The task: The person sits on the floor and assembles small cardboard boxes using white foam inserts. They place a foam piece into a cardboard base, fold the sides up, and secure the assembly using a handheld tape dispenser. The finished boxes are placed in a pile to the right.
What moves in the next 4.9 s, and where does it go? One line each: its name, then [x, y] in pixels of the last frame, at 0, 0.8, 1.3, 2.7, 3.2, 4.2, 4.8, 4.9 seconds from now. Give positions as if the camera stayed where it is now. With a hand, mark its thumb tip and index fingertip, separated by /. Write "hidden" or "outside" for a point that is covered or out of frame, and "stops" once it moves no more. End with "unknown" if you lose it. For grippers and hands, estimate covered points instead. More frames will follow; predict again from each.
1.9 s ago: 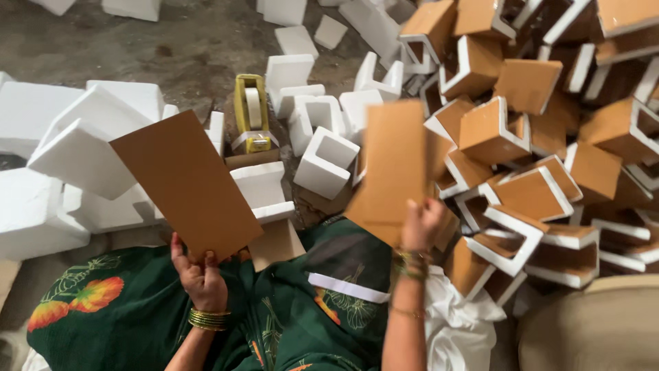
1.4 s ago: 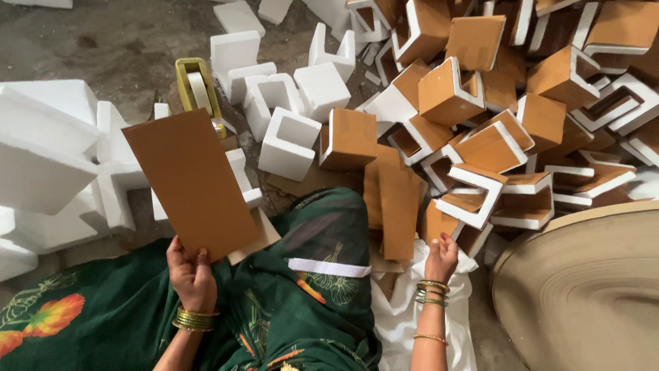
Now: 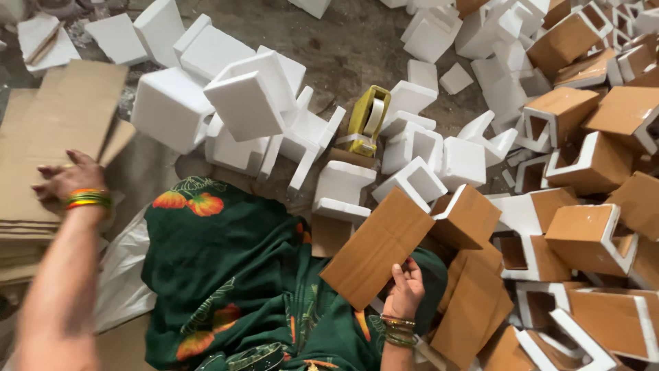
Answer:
orange-brown cardboard liner sheet: [377, 247] [383, 240] [387, 236] [342, 206] [338, 203] stops
stack of tan cardboard sheets: [57, 144] [13, 240] [100, 233] stops
left hand: [89, 176]/[65, 150] [47, 244]/outside [307, 200]/[297, 185] [323, 197]/[318, 170] [327, 190]/[322, 177] [340, 175]/[339, 175] stops
right hand: [398, 269]/[407, 259] [402, 259]/[412, 250] [407, 257]/[409, 240] [341, 204]/[349, 195] [341, 199]/[354, 186] [345, 195]/[354, 182] [369, 185]/[366, 174] [362, 186]/[368, 172]

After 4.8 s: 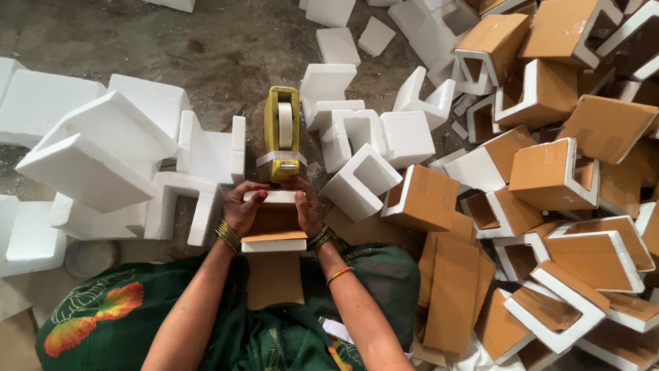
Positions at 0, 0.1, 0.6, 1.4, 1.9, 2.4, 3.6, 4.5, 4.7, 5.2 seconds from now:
orange-brown cardboard liner sheet: [274, 221] [274, 221] [273, 222] [284, 224] [283, 230] [281, 231] [288, 226] [285, 230] stops
white U-shaped foam insert: [274, 218] [274, 219] [273, 220] [282, 223] [282, 229] [280, 230] [287, 225] [286, 228] stops
left hand: [266, 190]/[266, 186] [267, 191]/[265, 187] [264, 190]/[267, 189] [275, 204]/[278, 190] [272, 212]/[282, 199] [278, 215]/[279, 199] [280, 221]/[271, 192] [258, 211]/[261, 192] [261, 206]/[268, 197] [261, 208]/[267, 199]
right hand: [298, 193]/[293, 179] [290, 199]/[293, 178] [286, 207]/[290, 190] [293, 195]/[290, 190] [287, 150]/[289, 150] [292, 221]/[289, 214] [289, 199]/[290, 200] [295, 218]/[297, 203] [297, 218]/[298, 202] [289, 148]/[291, 149]

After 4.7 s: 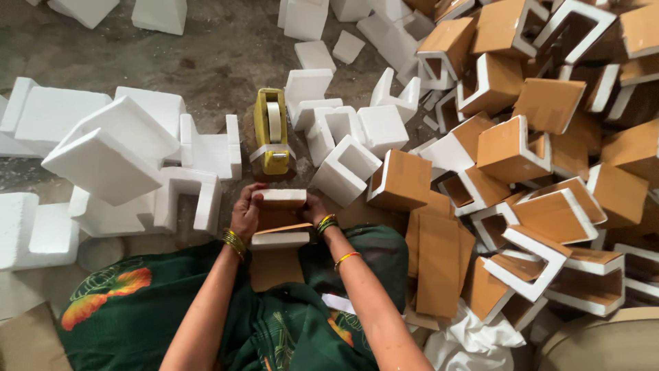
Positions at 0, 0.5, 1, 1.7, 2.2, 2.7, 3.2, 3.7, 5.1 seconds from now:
orange-brown cardboard liner sheet: [281, 215] [281, 216] [269, 221] [276, 214] [283, 221] [296, 205] [281, 226] [296, 242] [289, 237]
white U-shaped foam insert: [280, 216] [281, 217] [275, 221] [276, 215] [283, 221] [289, 216] [285, 221] [298, 241] [291, 238]
long cardboard strip with tan back: [276, 263] [276, 263] [276, 263] [276, 263] [276, 263] [261, 253] [272, 237] [296, 237] [291, 233]
left hand: [259, 193]/[265, 185] [259, 196]/[264, 188] [266, 198]/[266, 187] [266, 202]/[261, 183] [276, 210]/[275, 196] [255, 203]/[260, 214] [270, 218]/[262, 202] [271, 236]/[254, 183] [271, 224]/[269, 202]
right hand: [291, 211]/[292, 196] [282, 142]/[284, 145] [272, 218]/[278, 215] [270, 188]/[285, 181] [271, 180]/[279, 185] [296, 193]/[310, 190] [303, 207]/[323, 201] [302, 221]/[296, 205] [303, 205]/[294, 200]

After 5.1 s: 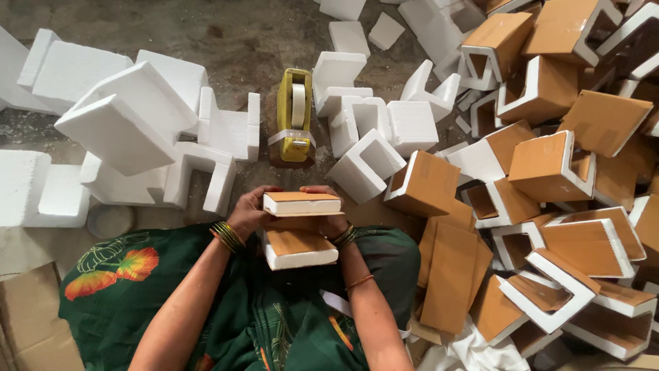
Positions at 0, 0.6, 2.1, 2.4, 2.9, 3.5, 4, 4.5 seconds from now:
orange-brown cardboard liner sheet: [299, 229] [306, 221] [301, 187] [299, 186] [297, 183] [298, 186] [299, 192] [295, 191]
white U-shaped foam insert: [301, 230] [307, 220] [302, 190] [301, 188] [299, 189] [300, 189] [301, 192] [295, 192]
long cardboard strip with tan back: [301, 225] [308, 220] [302, 198] [302, 197] [298, 201] [300, 193] stops
left hand: [282, 213]/[282, 188] [287, 226]/[290, 220] [282, 216]/[277, 202] [282, 218]/[279, 203] [275, 219]/[274, 198] [277, 180]/[264, 167] [273, 171]/[268, 161] [268, 175]/[266, 153]
right hand: [317, 197]/[308, 189] [313, 200]/[318, 183] [303, 189]/[309, 177] [312, 180]/[323, 158] [316, 177]/[317, 164] [320, 182]/[316, 156] [316, 185]/[319, 172] [304, 182]/[309, 172]

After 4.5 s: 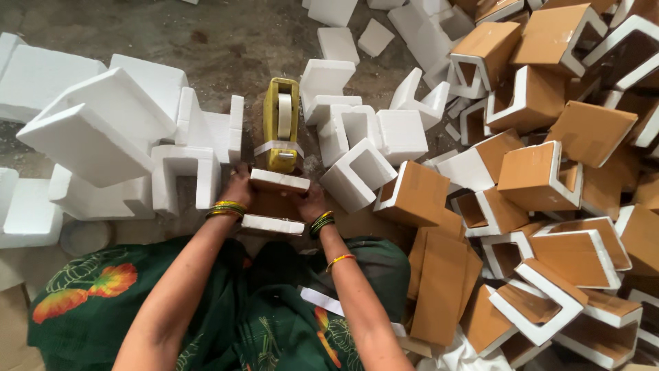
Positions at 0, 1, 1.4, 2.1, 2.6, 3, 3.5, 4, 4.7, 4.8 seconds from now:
orange-brown cardboard liner sheet: [276, 202] [269, 209] [268, 213] [274, 216] [276, 217] [275, 216] [276, 217] [273, 217] [262, 219] [262, 217]
white U-shaped foam insert: [276, 203] [267, 210] [266, 215] [272, 217] [275, 219] [273, 217] [275, 218] [273, 218] stops
long cardboard strip with tan back: [276, 207] [267, 213] [266, 218] [272, 222] [274, 223] [272, 221] [275, 223] [273, 222] stops
left hand: [248, 186]/[245, 163] [255, 191]/[263, 179] [259, 196]/[264, 183] [273, 213]/[263, 187] [259, 203]/[262, 185] [255, 200]/[261, 185] [256, 205]/[262, 177] [247, 200]/[253, 184] [254, 202]/[258, 186] [251, 203]/[259, 186]
right hand: [284, 193]/[289, 182] [298, 175]/[293, 160] [281, 150]/[282, 144] [279, 201]/[280, 197] [277, 175]/[279, 178] [274, 183]/[278, 190] [277, 204]/[272, 190] [305, 205]/[298, 193] [266, 215]/[264, 215] [267, 211]/[271, 209]

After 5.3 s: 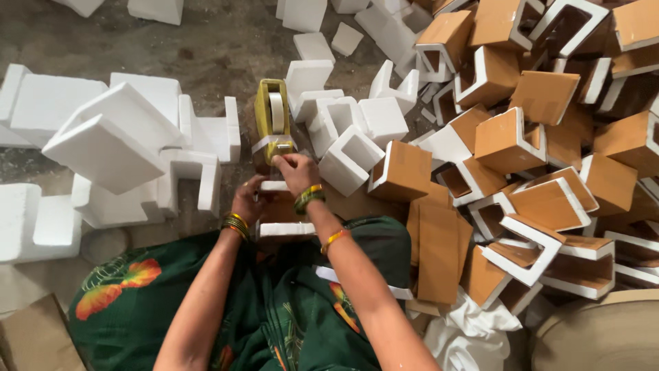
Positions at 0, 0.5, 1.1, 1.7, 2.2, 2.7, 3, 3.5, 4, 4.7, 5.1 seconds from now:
orange-brown cardboard liner sheet: [280, 207] [282, 213] [280, 207] [283, 206] [280, 204] [283, 202] [285, 202] [287, 195] [306, 206] [326, 232] [364, 262]
white U-shaped foam insert: [283, 208] [283, 214] [278, 208] [278, 204] [280, 200] [281, 202] [284, 202] [288, 193] [306, 203] [312, 230] [348, 269]
long cardboard strip with tan back: [283, 212] [283, 217] [273, 215] [262, 201] [262, 195] [267, 203] [276, 204] [285, 197] [282, 202] [290, 227] [330, 277]
left hand: [267, 201]/[267, 182] [276, 201]/[272, 182] [241, 181]/[243, 185] [265, 220]/[245, 186] [265, 208]/[248, 180] [267, 209]/[243, 182] [270, 209]/[247, 182] [271, 211]/[248, 179] [274, 228]/[266, 195] [279, 244]/[280, 221] [305, 275]/[331, 298]
right hand: [279, 163]/[284, 168] [277, 176]/[287, 170] [282, 191]/[296, 183] [291, 133]/[296, 134] [278, 198]/[279, 196] [277, 254]/[278, 249] [284, 241]/[284, 235] [316, 172]/[301, 171] [320, 166]/[313, 169] [292, 182]/[289, 191] [332, 233]/[316, 222]

